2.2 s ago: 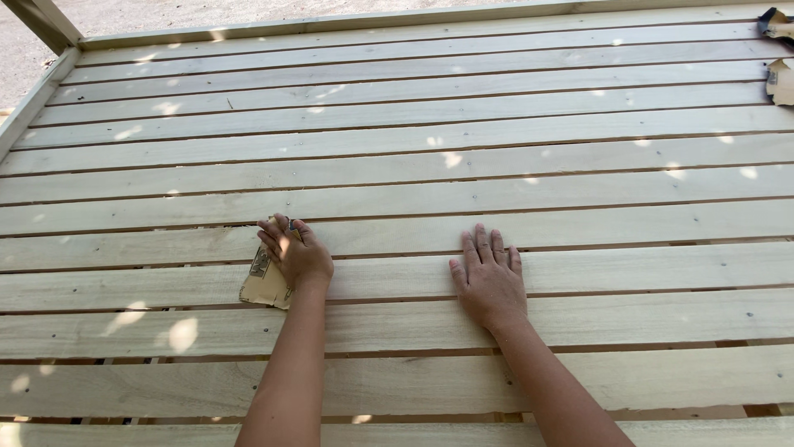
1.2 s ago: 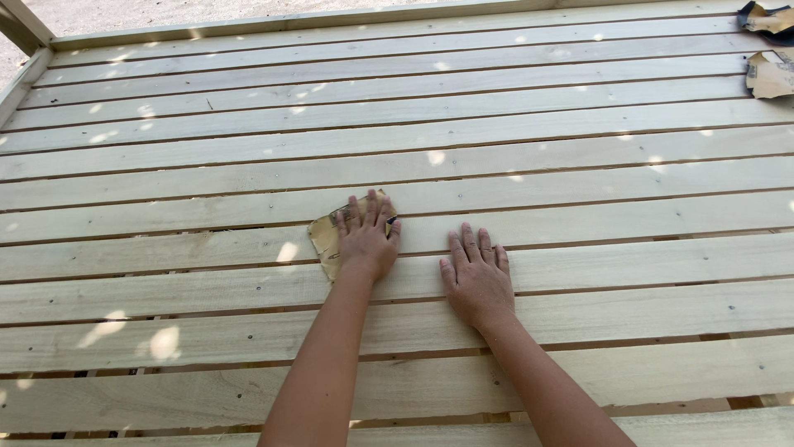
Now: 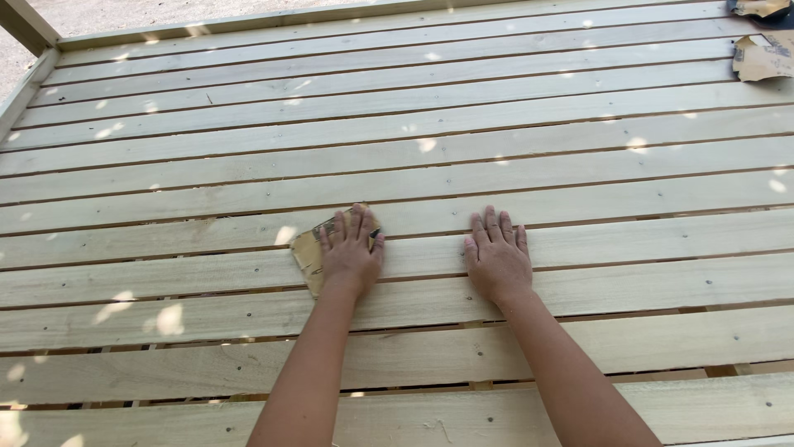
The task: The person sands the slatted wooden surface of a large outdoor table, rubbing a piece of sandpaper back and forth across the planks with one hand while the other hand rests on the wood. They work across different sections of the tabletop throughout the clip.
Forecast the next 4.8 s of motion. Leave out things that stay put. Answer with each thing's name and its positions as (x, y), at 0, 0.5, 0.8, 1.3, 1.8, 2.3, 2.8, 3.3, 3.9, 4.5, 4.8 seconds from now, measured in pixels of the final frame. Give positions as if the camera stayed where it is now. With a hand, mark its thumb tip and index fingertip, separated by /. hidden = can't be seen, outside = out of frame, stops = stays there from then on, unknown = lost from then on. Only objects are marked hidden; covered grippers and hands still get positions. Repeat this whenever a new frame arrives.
tan printed sandpaper piece: (330, 248) (395, 248) (276, 260) (319, 247) (372, 246) (383, 247) (404, 251) (379, 254) (339, 262) (306, 310) (275, 277)
left hand: (379, 239)/(365, 209) (443, 244)/(429, 213) (328, 233)/(302, 210) (371, 233)/(351, 205) (419, 240)/(406, 208) (431, 244)/(423, 214) (449, 247)/(446, 220) (429, 245)/(416, 216) (388, 250)/(373, 217) (356, 302)/(345, 267) (325, 262)/(305, 234)
right hand: (468, 238)/(478, 211) (474, 239)/(486, 213) (468, 240)/(483, 213) (465, 241)/(480, 213) (463, 243)/(477, 216) (464, 240)/(477, 216) (465, 239)/(478, 213) (474, 233)/(487, 209) (476, 234)/(491, 208) (460, 258)/(481, 227) (427, 273)/(446, 241)

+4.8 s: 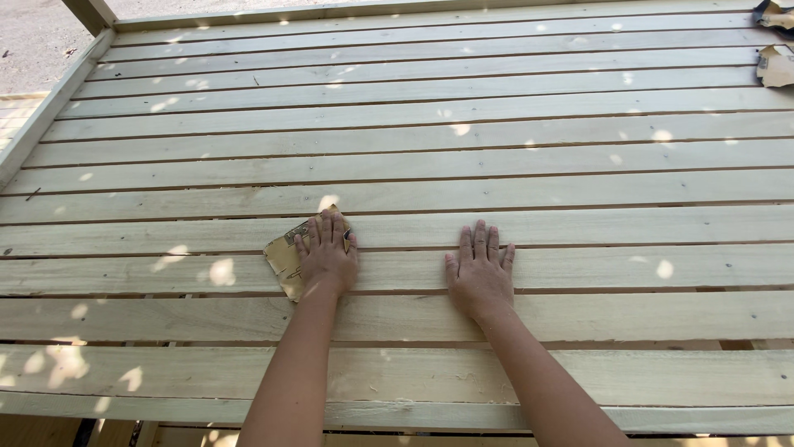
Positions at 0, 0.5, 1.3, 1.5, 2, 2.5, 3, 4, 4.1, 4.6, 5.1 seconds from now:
tan printed sandpaper piece: (305, 252) (305, 258) (301, 275) (301, 255) (288, 258) (276, 271) (284, 258) (299, 249) (302, 240) (305, 242) (302, 261)
left hand: (352, 241)/(334, 215) (353, 248)/(336, 220) (353, 268)/(341, 236) (349, 247)/(331, 220) (340, 234)/(318, 208) (326, 248)/(300, 221) (335, 239)/(316, 211) (347, 232)/(331, 205) (349, 221)/(330, 195) (352, 227)/(338, 201) (352, 250)/(340, 219)
right hand: (450, 257)/(469, 228) (445, 256)/(470, 227) (429, 262)/(452, 232) (432, 260)/(453, 230) (431, 265)/(452, 233) (425, 266)/(445, 236) (414, 260)/(438, 230) (414, 256)/(438, 226) (415, 256)/(438, 227) (411, 259)/(434, 229) (407, 261)/(431, 230)

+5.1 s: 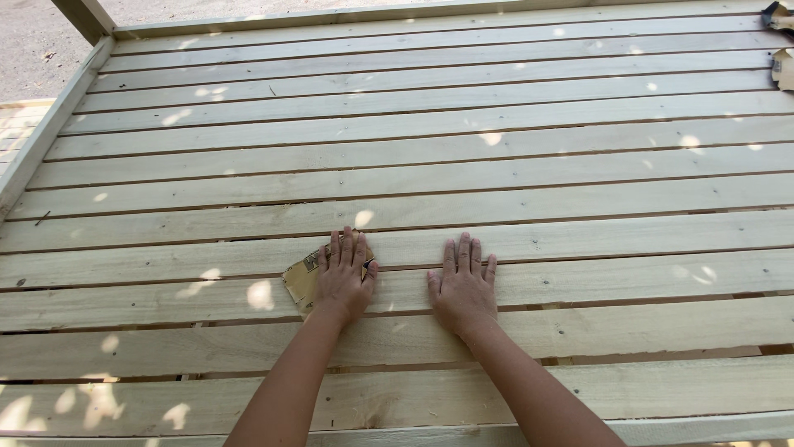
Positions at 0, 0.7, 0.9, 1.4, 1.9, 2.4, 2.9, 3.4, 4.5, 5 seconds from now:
tan printed sandpaper piece: (324, 274) (332, 259) (342, 298) (342, 283) (337, 270) (335, 265) (335, 260) (334, 264) (348, 285) (354, 301)
left hand: (375, 260)/(360, 229) (384, 238)/(360, 211) (396, 285)/(376, 250) (395, 267)/(372, 235) (391, 250)/(366, 221) (384, 243)/(360, 216) (384, 238)/(362, 212) (384, 241)/(362, 214) (399, 272)/(381, 240) (408, 287)/(386, 252)

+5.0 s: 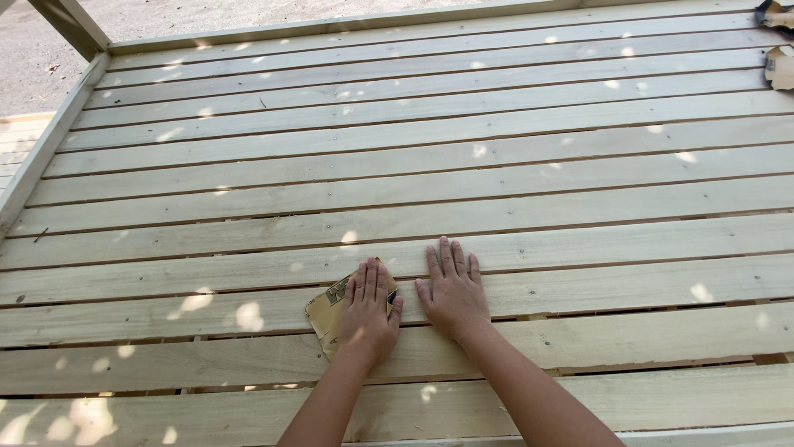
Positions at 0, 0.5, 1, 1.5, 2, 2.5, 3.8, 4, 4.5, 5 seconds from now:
tan printed sandpaper piece: (349, 310) (349, 295) (349, 269) (353, 262) (355, 278) (361, 297) (370, 262) (378, 273) (379, 267) (386, 258)
left hand: (401, 295)/(380, 260) (402, 279)/(380, 245) (401, 252)/(379, 223) (403, 242)/(382, 214) (406, 259)/(385, 231) (413, 280)/(395, 247) (421, 241)/(399, 214) (430, 259)/(408, 228) (432, 248)/(409, 219) (438, 237)/(414, 210)
right hand: (418, 280)/(434, 244) (419, 280)/(434, 244) (419, 279)/(434, 243) (468, 264)/(484, 231) (476, 261)/(499, 230) (472, 262)/(496, 232) (467, 263)/(492, 232) (467, 262)/(492, 231) (495, 275)/(507, 241) (491, 267)/(511, 234)

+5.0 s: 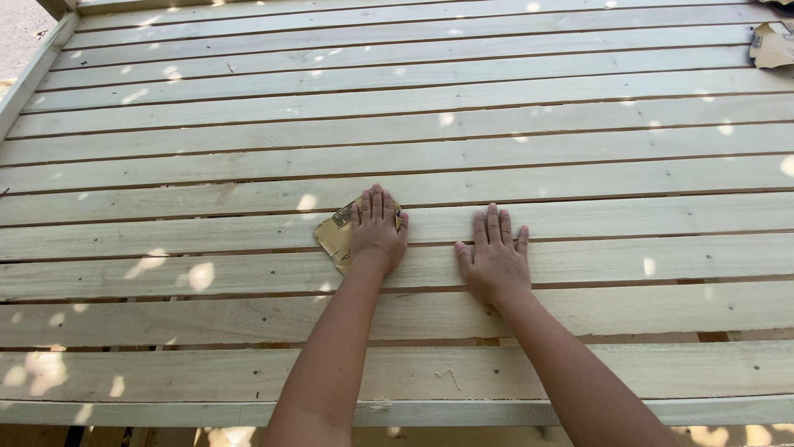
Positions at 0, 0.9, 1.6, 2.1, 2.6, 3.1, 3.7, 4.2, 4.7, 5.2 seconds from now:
tan printed sandpaper piece: (355, 231) (370, 276) (381, 261) (401, 278) (415, 279) (423, 248) (413, 203) (420, 244) (426, 276) (422, 262)
left hand: (407, 211)/(386, 184) (426, 263)/(407, 227) (437, 251)/(419, 216) (457, 271)/(441, 233) (473, 271)/(455, 233) (480, 242)/(461, 206) (468, 192)/(438, 159) (476, 255)/(455, 215) (480, 286)/(471, 245) (473, 265)/(461, 227)
right hand: (459, 244)/(483, 211) (456, 242)/(476, 211) (447, 247)/(471, 212) (478, 241)/(493, 209) (476, 239)/(491, 208) (488, 229)/(509, 206) (486, 229)/(501, 208) stops

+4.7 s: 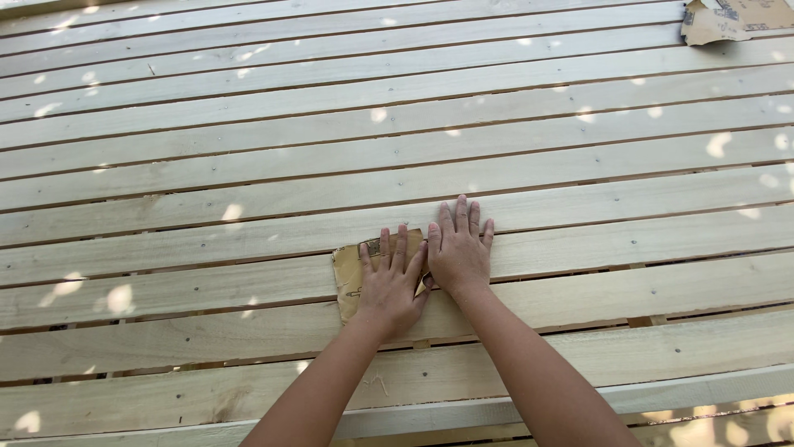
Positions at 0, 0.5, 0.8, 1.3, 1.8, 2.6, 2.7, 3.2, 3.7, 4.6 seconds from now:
tan printed sandpaper piece: (377, 276) (374, 261) (371, 206) (365, 213) (365, 273) (354, 254) (350, 226) (341, 267) (332, 265) (235, 261)
left hand: (431, 283)/(422, 241) (425, 261)/(412, 224) (422, 198)/(407, 169) (421, 200)/(399, 166) (422, 266)/(405, 225) (408, 248)/(390, 212) (405, 208)/(386, 176) (396, 258)/(381, 222) (382, 251)/(370, 216) (282, 222)/(252, 200)
right hand: (433, 226)/(448, 203) (432, 226)/(447, 200) (431, 229)/(447, 203) (428, 231)/(445, 204) (427, 230)/(444, 202) (429, 231)/(448, 202) (430, 231)/(448, 203) (431, 230)/(448, 202) (435, 229)/(452, 202) (449, 219)/(463, 193)

